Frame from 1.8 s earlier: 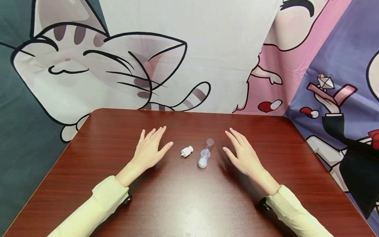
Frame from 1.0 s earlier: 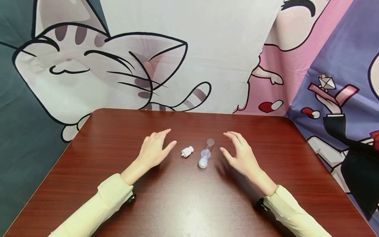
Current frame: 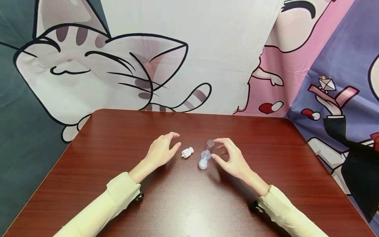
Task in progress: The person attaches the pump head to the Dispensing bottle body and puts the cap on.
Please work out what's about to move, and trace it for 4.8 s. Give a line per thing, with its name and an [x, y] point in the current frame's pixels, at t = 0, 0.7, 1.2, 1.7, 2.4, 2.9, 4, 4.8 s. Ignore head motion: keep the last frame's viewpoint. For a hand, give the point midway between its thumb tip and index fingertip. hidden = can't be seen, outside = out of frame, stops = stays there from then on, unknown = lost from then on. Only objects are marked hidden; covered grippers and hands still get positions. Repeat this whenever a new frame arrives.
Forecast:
left hand: [179, 139] [184, 140] [186, 141] [187, 142] [189, 145] [190, 147] [191, 151] [191, 151]
right hand: [213, 149] [206, 155] [206, 156] stops

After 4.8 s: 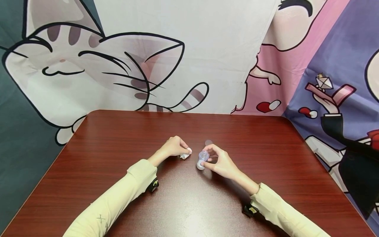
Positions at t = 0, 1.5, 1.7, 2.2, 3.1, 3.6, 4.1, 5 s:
white pump head: [186, 153] [186, 152] [186, 152] [186, 151] [186, 151] [188, 150] [191, 149] [193, 146]
left hand: [189, 152] [189, 150] [189, 150] [189, 149] [189, 148] [191, 146] [193, 145] [194, 143]

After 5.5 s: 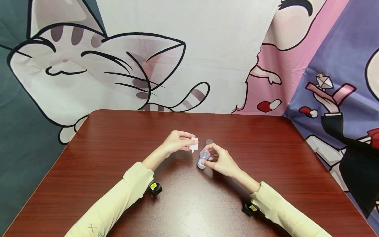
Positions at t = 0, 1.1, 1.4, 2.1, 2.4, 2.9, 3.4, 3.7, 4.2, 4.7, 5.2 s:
white pump head: [194, 144] [197, 143] [198, 143] [199, 142] [200, 142] [202, 141] [203, 141] [204, 141] stops
left hand: [196, 141] [199, 140] [199, 139] [201, 138] [202, 138] [203, 137] [204, 137] [204, 138] stops

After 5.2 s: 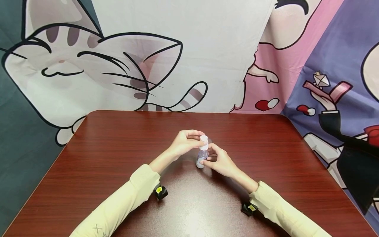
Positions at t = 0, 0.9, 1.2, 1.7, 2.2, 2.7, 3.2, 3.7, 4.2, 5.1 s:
left hand: [205, 140] [205, 142] [205, 143] [205, 144] [206, 146] stops

